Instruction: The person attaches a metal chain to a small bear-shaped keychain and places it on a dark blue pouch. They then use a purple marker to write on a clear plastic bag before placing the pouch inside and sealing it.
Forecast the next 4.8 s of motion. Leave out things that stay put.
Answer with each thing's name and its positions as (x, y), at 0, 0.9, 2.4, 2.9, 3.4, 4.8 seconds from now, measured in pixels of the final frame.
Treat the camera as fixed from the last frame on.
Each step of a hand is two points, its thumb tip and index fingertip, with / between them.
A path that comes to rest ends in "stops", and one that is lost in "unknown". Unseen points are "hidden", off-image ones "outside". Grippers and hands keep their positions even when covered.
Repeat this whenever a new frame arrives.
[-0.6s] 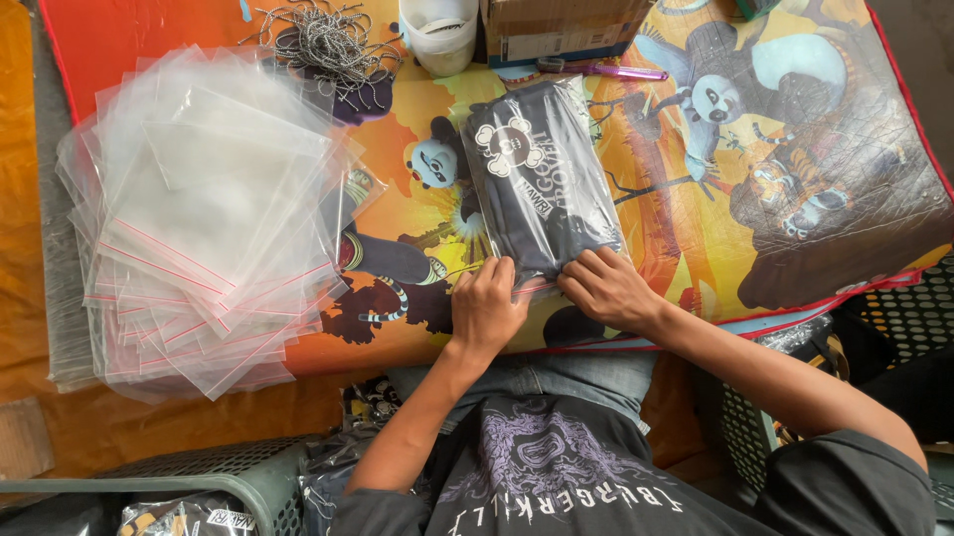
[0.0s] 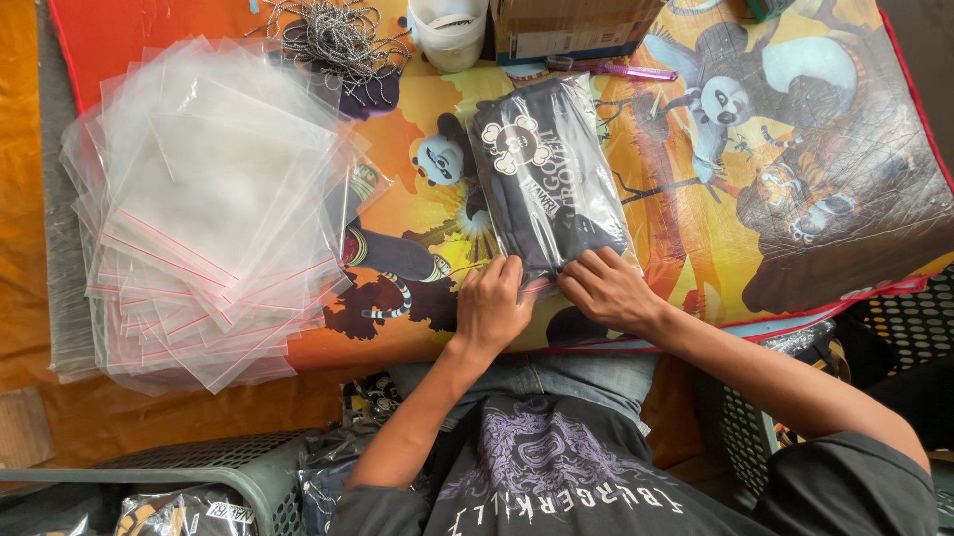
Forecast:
left hand: (543, 285)/(516, 284) (530, 302)/(515, 292) (523, 304)/(508, 294) (526, 306)/(509, 294) (518, 294)/(515, 289) (511, 294)/(511, 291)
right hand: (563, 281)/(570, 283) (558, 282)/(567, 283) (548, 284)/(555, 284) (541, 286)/(552, 285) (543, 284)/(552, 286) (530, 288)/(541, 293)

